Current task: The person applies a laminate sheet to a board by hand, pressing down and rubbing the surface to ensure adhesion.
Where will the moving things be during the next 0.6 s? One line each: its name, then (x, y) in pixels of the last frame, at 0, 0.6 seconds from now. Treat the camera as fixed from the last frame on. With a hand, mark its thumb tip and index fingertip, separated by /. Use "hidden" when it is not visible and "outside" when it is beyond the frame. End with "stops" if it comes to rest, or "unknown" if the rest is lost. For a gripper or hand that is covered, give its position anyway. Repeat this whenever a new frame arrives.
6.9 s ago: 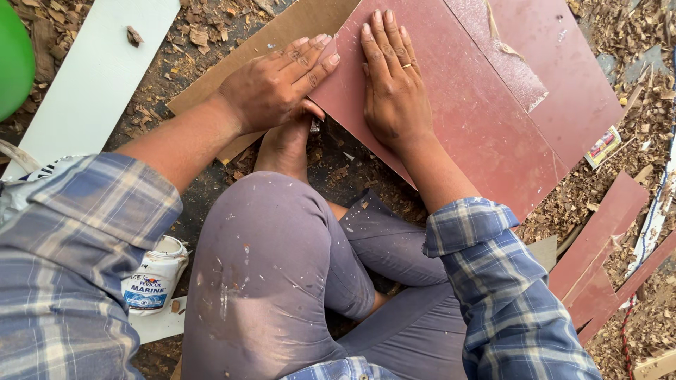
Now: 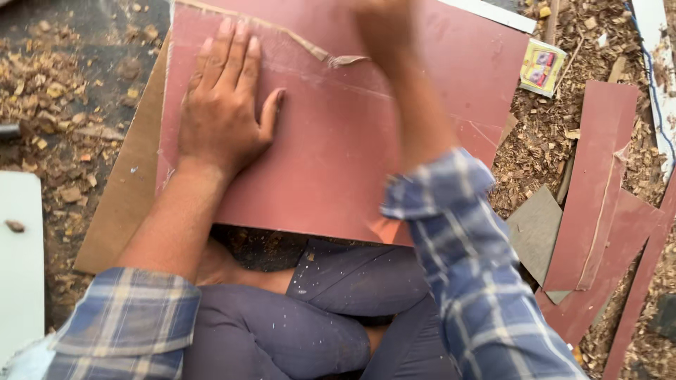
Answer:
left hand: (276, 90)/(251, 38) (441, 176)/(436, 120)

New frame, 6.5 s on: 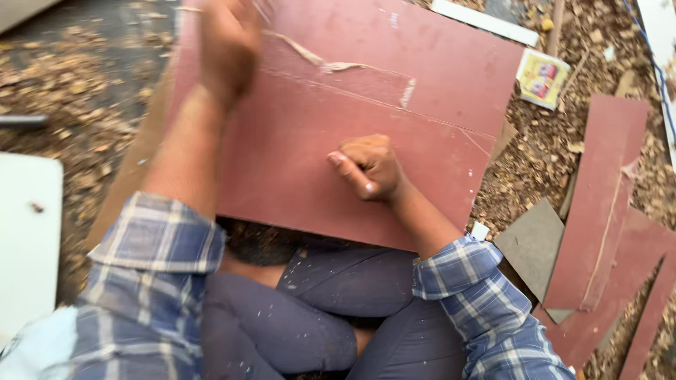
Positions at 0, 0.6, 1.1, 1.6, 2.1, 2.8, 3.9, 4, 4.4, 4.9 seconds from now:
reddish-pink laminate sheet: (349, 106) (340, 109) (337, 108) (334, 110) (340, 96) (342, 98) (324, 102) (331, 101) (328, 95) (330, 93)
left hand: (285, 15)/outside (322, 120)/(282, 59) (320, 123)/(279, 62) (316, 119)/(273, 58) (310, 108)/(277, 58) (320, 113)/(299, 49) (324, 117)/(299, 53) (324, 116)/(300, 51) (323, 115)/(299, 50) (321, 110)/(299, 43)
right hand: (336, 155)/(359, 173) (347, 138)/(371, 161) (350, 125)/(360, 141) (337, 115)/(358, 139) unknown

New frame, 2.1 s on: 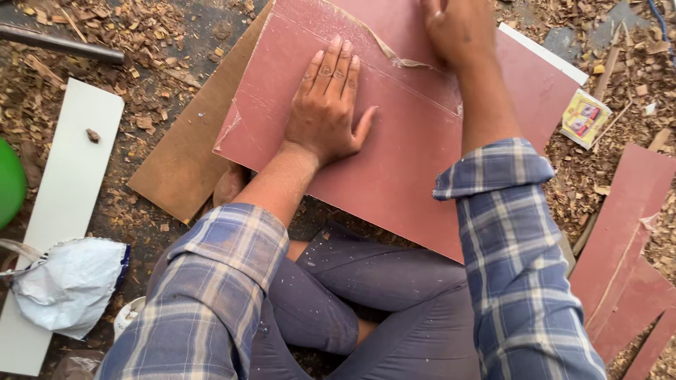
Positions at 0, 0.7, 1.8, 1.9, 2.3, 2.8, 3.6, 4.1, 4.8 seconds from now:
reddish-pink laminate sheet: (399, 103) (395, 106) (387, 105) (389, 106) (388, 100) (390, 99) (407, 94) (407, 100) (416, 97)
left hand: (368, 109)/(349, 56) (375, 116)/(370, 52) (378, 119)/(370, 56) (379, 119)/(371, 54) (378, 118)/(370, 53) (378, 113)/(372, 47) outside outside (394, 70)/(384, 37)

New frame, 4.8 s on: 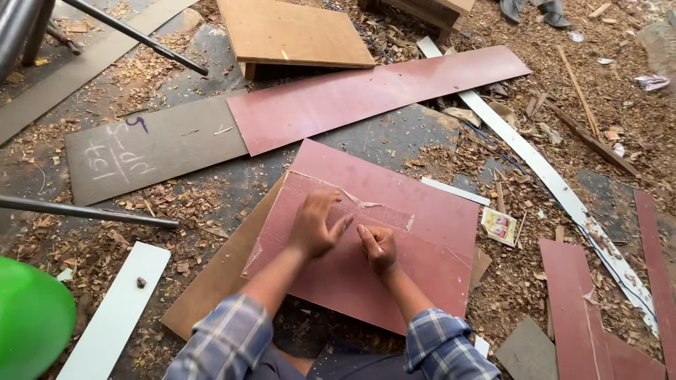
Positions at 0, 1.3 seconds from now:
left hand: (343, 216)/(334, 202) (355, 227)/(341, 192)
right hand: (363, 229)/(372, 250) (389, 228)/(399, 250)

